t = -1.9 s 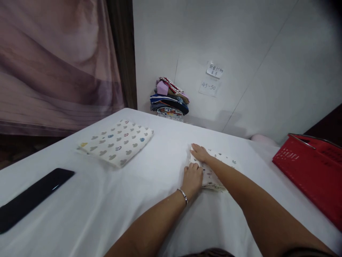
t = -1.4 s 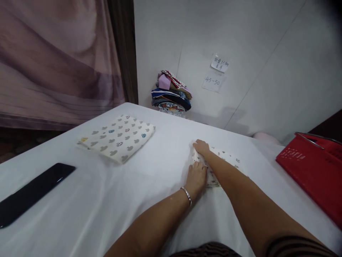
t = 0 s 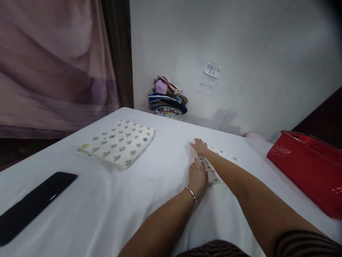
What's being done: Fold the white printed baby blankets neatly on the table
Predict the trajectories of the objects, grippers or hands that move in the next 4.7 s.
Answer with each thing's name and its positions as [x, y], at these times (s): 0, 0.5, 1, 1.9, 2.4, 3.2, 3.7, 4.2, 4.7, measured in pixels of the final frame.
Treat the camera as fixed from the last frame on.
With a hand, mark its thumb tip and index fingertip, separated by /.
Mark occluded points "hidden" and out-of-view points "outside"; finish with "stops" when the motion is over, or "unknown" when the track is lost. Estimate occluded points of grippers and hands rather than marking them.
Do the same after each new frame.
left hand: [205, 172]/[202, 162] [203, 169]/[202, 160] [204, 167]/[201, 160] [204, 168]/[200, 160] [206, 168]/[202, 161] [215, 183]/[218, 175] [209, 179]/[220, 174] [208, 174]/[218, 169] [199, 185]/[206, 174]
right hand: [190, 146]/[193, 141] [215, 150]/[216, 145] [237, 157]/[236, 160] [236, 154]/[233, 152] [242, 175]/[241, 171] [246, 192]/[238, 183] [248, 190]/[238, 180] [252, 193]/[241, 184] [246, 204]/[235, 196]

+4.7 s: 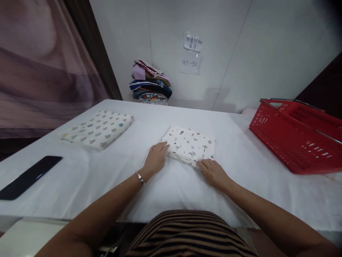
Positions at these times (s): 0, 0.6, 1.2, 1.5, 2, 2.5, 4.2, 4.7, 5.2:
white baby blanket with small dark prints: [190, 146] [187, 145] [185, 150] [186, 151] [191, 153] [211, 149] hidden hidden hidden
left hand: [163, 157]/[171, 148] [178, 152]/[184, 155] [176, 152]/[178, 153] [176, 151]/[177, 151] [187, 144]/[186, 144] [210, 139]/[210, 142] [209, 161]/[207, 165] [198, 158]/[197, 161] [127, 139]/[129, 136]
right hand: [206, 169]/[197, 164] [211, 165]/[198, 158] [201, 141]/[199, 137] [195, 139]/[197, 138] [196, 144]/[196, 142] [210, 155]/[210, 134] unknown

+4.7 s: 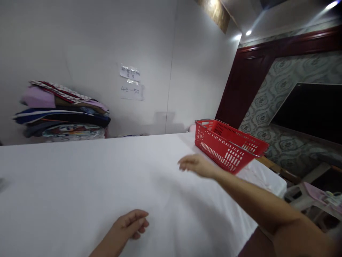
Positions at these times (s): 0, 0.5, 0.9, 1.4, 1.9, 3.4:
cream baby blanket with mushroom print: outside outside outside [36, 250] outside [112, 230]
left hand: [145, 219]/[146, 219] outside outside outside [27, 239]/[15, 241] [38, 200]/[43, 197]
right hand: [182, 166]/[178, 165] outside outside [115, 195]/[122, 186] [94, 240]/[97, 229] [182, 198]/[181, 185]

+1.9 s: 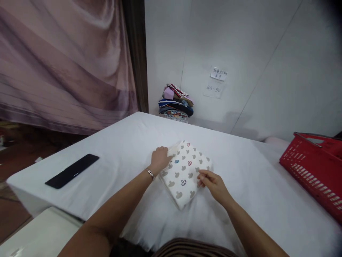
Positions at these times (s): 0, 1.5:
cream baby blanket with mushroom print: [185, 172] [206, 178]
left hand: [172, 156]/[168, 154] [176, 142]/[176, 142]
right hand: [201, 175]/[198, 172] [259, 198]/[257, 187]

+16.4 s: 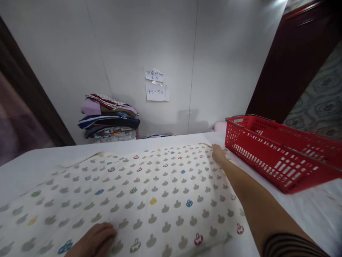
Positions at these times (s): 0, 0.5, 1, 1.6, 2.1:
cream baby blanket with mushroom print: [136, 198] [140, 197] [137, 199] [129, 206] [131, 209]
right hand: [215, 153]/[212, 146] [220, 150]/[217, 150] unknown

